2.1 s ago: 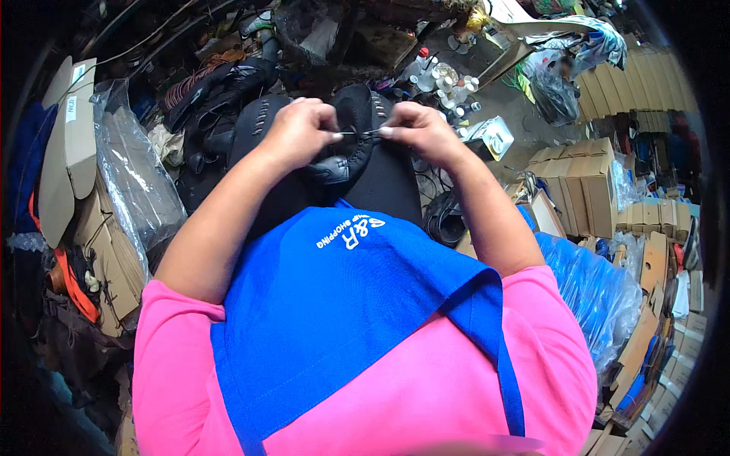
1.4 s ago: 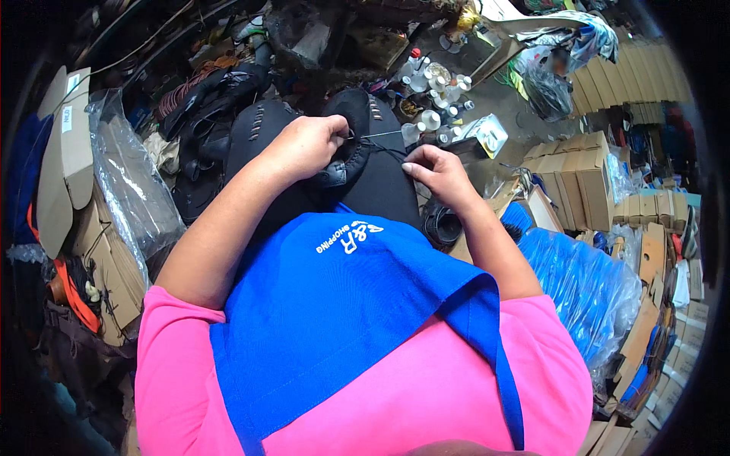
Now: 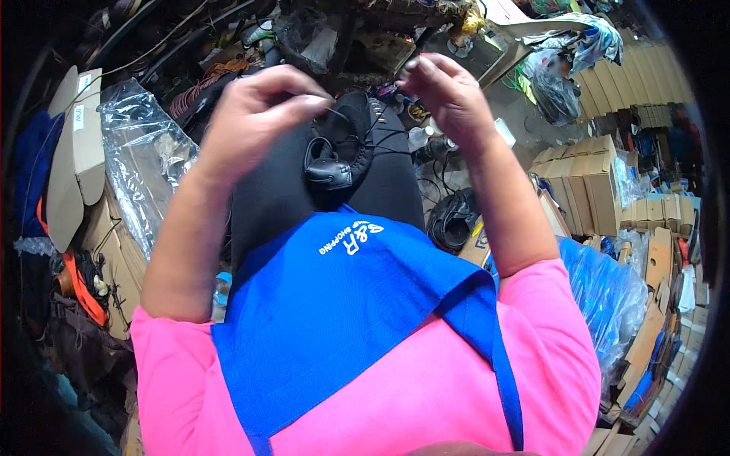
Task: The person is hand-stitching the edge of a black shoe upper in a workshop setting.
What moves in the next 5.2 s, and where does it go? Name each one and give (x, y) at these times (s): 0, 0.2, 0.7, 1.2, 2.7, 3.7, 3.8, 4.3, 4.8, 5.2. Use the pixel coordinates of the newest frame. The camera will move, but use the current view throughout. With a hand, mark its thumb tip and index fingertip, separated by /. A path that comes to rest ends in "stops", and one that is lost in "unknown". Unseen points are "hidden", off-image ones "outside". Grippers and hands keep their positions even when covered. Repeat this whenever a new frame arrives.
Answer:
black shoe upper: (342, 148) (342, 148) (342, 148) (350, 153) (344, 154) (342, 150) (342, 150) (352, 149) (354, 151) (356, 159)
black stitching thread: (376, 128) (387, 151) (372, 143) (387, 143) hidden (359, 138) (371, 140) (364, 141) (380, 151) hidden
left hand: (316, 101)/(315, 107) (357, 165)/(353, 172) (36, 197)/(33, 196) (364, 142)/(363, 109) (355, 133)/(362, 113) (264, 75)/(255, 106) (260, 79)/(261, 105) (331, 190)/(337, 160) (327, 191)/(331, 161) (368, 142)/(368, 114)
right hand: (425, 60)/(409, 67) (385, 109)/(376, 124) (559, 192)/(560, 187) (401, 135)/(392, 127) (375, 142)/(372, 137) (439, 105)/(435, 135) (445, 118)/(437, 142) (368, 126)/(371, 107) (366, 126)/(383, 122) (377, 152)/(377, 152)

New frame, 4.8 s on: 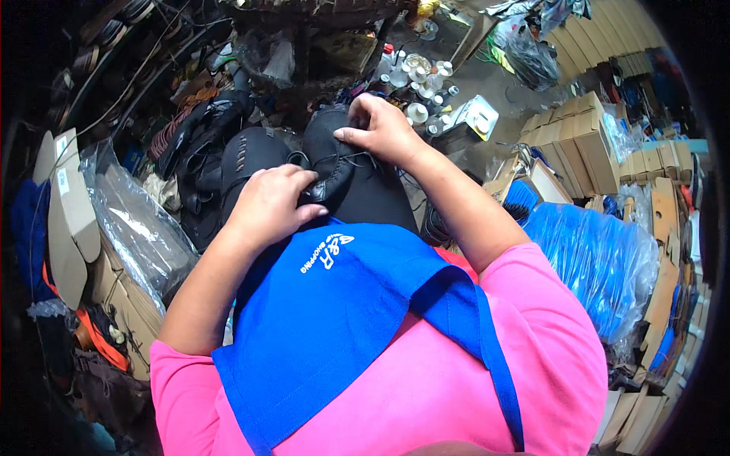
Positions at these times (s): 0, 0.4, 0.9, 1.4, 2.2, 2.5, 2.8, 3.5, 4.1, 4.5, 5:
black shoe upper: (328, 162) (333, 169) (329, 165) (326, 156) (334, 154) (325, 154) (323, 153) (323, 153) (326, 153) (318, 147) (328, 150)
black stitching thread: (356, 156) hidden hidden hidden hidden (361, 147) (348, 146) (340, 147) (351, 151) stops
steel sewing needle: hidden hidden (345, 161) hidden hidden (375, 121) (343, 138) stops
left hand: (310, 206)/(308, 177) (343, 149)/(338, 120) (340, 146)/(333, 122) (333, 139)/(329, 121) (336, 137)/(331, 119) (337, 129)/(335, 117) (333, 132)/(330, 123) (328, 136)/(339, 129) (334, 142)/(347, 130) (286, 131)/(309, 112) (305, 155)/(308, 151)
right hand: (336, 135)/(354, 126) (351, 159)/(352, 158) (353, 169)/(374, 169) (339, 154)/(349, 155) (347, 157)/(355, 160) (388, 133)/(391, 141) (363, 142)/(351, 136) (355, 142)/(351, 137) (367, 145)/(359, 139) (362, 149)/(350, 140) (373, 147)/(356, 138)

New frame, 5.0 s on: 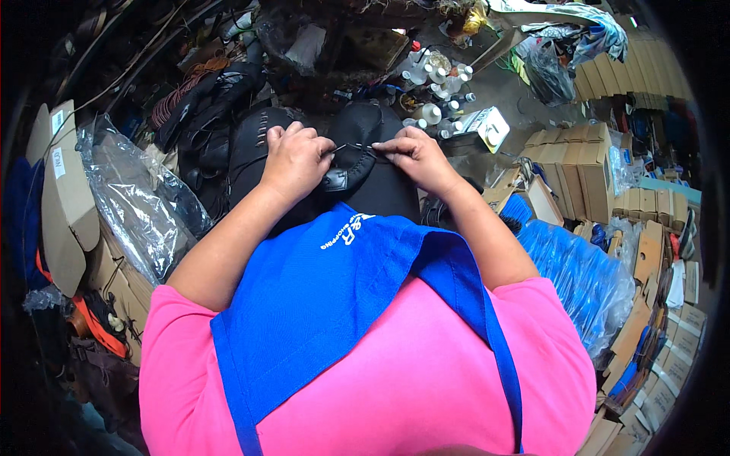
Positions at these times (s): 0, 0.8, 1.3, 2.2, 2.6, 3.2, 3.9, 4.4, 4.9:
black stitching thread: (367, 152) (370, 152) (370, 153) (367, 153) (366, 153) (363, 148) (352, 158) (380, 165) (388, 150)
steel sewing needle: (339, 148) (351, 144) hidden hidden (375, 140) hidden hidden hidden hidden
left hand: (324, 154)/(327, 150) (332, 148)/(342, 143) (341, 143)/(350, 136) (344, 150)/(348, 140) (332, 155)/(333, 145) (340, 150)/(341, 144) (270, 109)/(277, 114) (30, 203)/(28, 194) (318, 152)/(335, 118)
right hand: (392, 155)/(377, 144) (383, 146)/(371, 142) (378, 147)/(365, 141) (367, 154)/(370, 147) (383, 158)/(381, 143) (382, 147)/(382, 143) (419, 72)/(402, 75) (521, 177)/(518, 166) (438, 162)/(430, 146)

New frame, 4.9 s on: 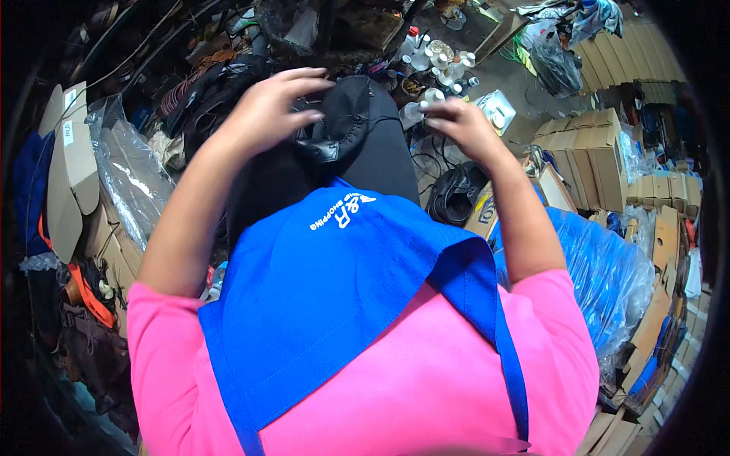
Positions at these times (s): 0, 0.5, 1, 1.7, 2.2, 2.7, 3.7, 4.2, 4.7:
black shoe upper: (339, 125) (337, 127) (337, 129) (340, 130) (324, 140) stops
black stitching thread: (382, 119) (378, 122) hidden hidden (378, 110) (370, 123) (314, 299) hidden hidden
steel sewing needle: hidden (365, 112) (359, 116) (385, 102) (406, 92) hidden hidden hidden hidden
left hand: (308, 116)/(324, 82) (350, 113)/(352, 100) (344, 121)/(357, 113) (330, 111)/(329, 87) (233, 69)/(259, 78) (196, 141)/(197, 115) outside unknown
right hand: (435, 129)/(426, 114) (377, 114)/(373, 107) (378, 126)/(368, 119) (355, 114)/(361, 111) (432, 75)/(411, 81) (439, 157)/(436, 137) (549, 448)/(534, 450) unknown

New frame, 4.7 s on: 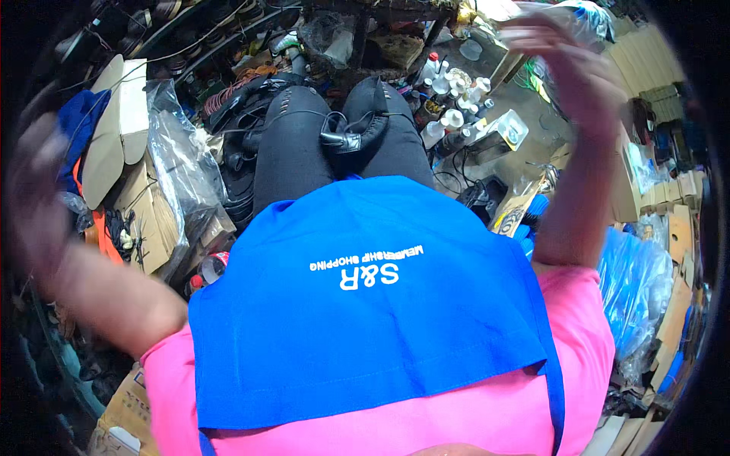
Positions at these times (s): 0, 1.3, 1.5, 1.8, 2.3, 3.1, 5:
black stitching thread: hidden hidden (394, 109) (401, 122) (393, 118) hidden (395, 126)
steel sewing needle: hidden (393, 123) (424, 92) (385, 106) (387, 110) (387, 114) (381, 116)
right hand: (545, 64)/(514, 36) (405, 131)/(424, 133) (430, 109)/(441, 114) (413, 115)/(396, 106) (408, 115)/(398, 112) (396, 119)/(388, 111) (402, 120)/(386, 114)

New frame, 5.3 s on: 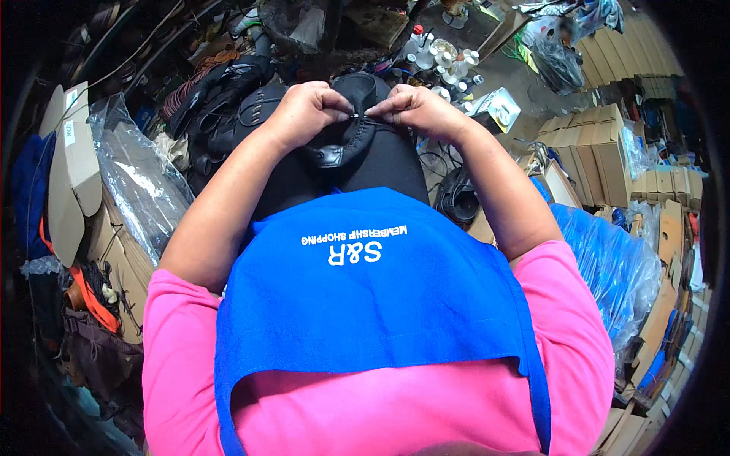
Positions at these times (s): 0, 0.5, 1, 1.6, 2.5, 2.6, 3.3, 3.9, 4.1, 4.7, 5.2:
black stitching thread: (379, 125) (374, 123) (266, 107) (370, 122) (360, 114) (362, 117) (367, 113) (383, 114) (385, 115) hidden hidden
steel sewing needle: (352, 115) (353, 115) (365, 113) (380, 110) hidden hidden hidden (370, 103) (371, 109) (365, 116) hidden
left hand: (339, 118)/(348, 108) (332, 120)/(338, 107) (350, 124)/(347, 114) (333, 121)/(335, 113) (276, 126)/(279, 122) (242, 117)/(243, 114) (45, 176)/(41, 170) (361, 111)/(361, 82) (354, 118)/(354, 99) (349, 123)/(367, 107) (351, 110)/(360, 92)
right hand: (386, 123)/(368, 113) (383, 127)/(373, 114) (368, 119)/(366, 113) (389, 124)/(392, 119) (426, 108)/(409, 102) (440, 104)/(438, 97) (541, 144)/(539, 137) (387, 97)/(382, 91) (388, 103)/(382, 97) (392, 125)/(377, 120) (372, 117)/(364, 111)

